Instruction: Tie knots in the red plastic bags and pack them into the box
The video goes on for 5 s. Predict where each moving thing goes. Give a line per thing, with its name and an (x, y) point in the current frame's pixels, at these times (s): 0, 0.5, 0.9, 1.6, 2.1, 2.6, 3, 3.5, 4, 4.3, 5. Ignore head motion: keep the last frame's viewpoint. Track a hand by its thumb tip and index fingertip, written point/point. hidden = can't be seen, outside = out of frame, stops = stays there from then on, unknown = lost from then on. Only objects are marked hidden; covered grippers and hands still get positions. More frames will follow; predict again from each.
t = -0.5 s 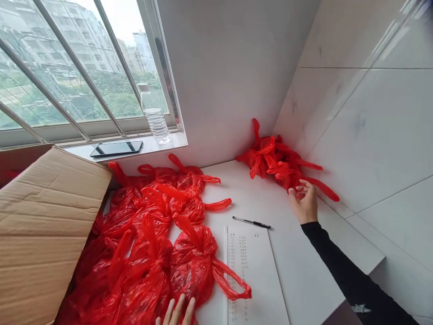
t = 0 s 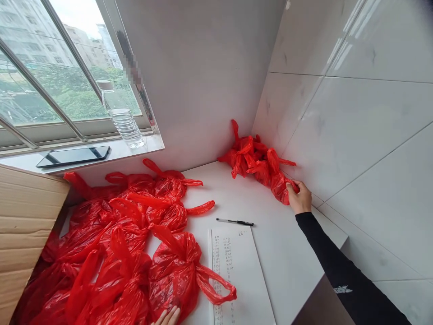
knotted red plastic bag: (281, 187) (218, 300) (231, 295) (235, 316) (231, 321) (229, 316) (229, 317) (229, 318) (228, 289) (225, 290) (231, 293)
right hand: (288, 184)/(289, 183) (262, 303)/(253, 280) (235, 271)/(227, 257) (239, 261)/(232, 269) (233, 274)/(227, 281) (232, 289)/(221, 283) (233, 284)/(231, 288) (232, 295)/(228, 293) (238, 266)/(235, 264) (239, 273)/(227, 256) (239, 271)/(233, 274)

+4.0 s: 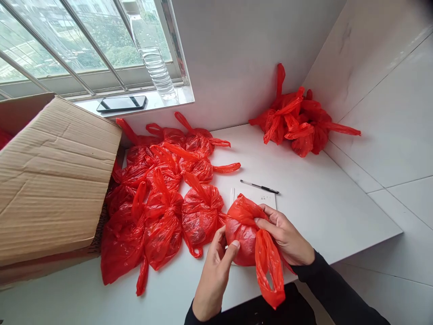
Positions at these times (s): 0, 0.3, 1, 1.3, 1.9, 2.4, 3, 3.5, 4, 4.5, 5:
knotted red plastic bag: (245, 231) (242, 230) (248, 233) (245, 241) (249, 233) (249, 239) (244, 234) (240, 235) (239, 232) (239, 232) (238, 235)
left hand: (238, 239)/(236, 226) (233, 235)/(234, 233) (240, 237)/(241, 227) (227, 232)/(230, 219) (240, 254)/(240, 229) (235, 244)/(238, 234) (238, 247)/(237, 232) (240, 242)/(242, 239) (241, 253)/(239, 233) (236, 244)/(238, 235) (235, 242)/(235, 228)
right hand: (255, 218)/(251, 215) (255, 223)/(245, 207) (255, 221)/(248, 222) (253, 245)/(242, 225) (258, 232)/(250, 224) (254, 251)/(242, 237) (257, 245)/(245, 232) (255, 246)/(245, 238) (254, 236)/(244, 221) (251, 242)/(245, 225) (245, 252)/(243, 226)

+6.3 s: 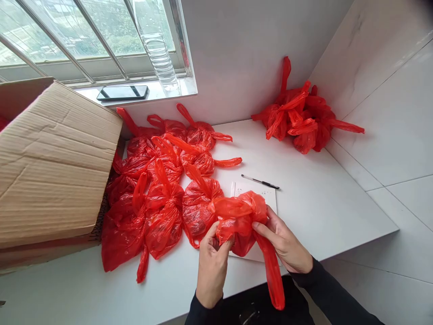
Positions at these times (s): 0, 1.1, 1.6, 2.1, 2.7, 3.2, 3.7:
knotted red plastic bag: (241, 221) (234, 232) (233, 228) (233, 234) (241, 236) (221, 217) (220, 216)
left hand: (237, 232)/(233, 217) (225, 238)/(217, 214) (231, 239)/(223, 217) unknown
right hand: (256, 220)/(251, 209) (251, 241)/(243, 219) (248, 239)/(241, 220) (253, 230)/(242, 215) (248, 218)/(240, 215) (240, 229)/(239, 206) (237, 227)/(230, 221)

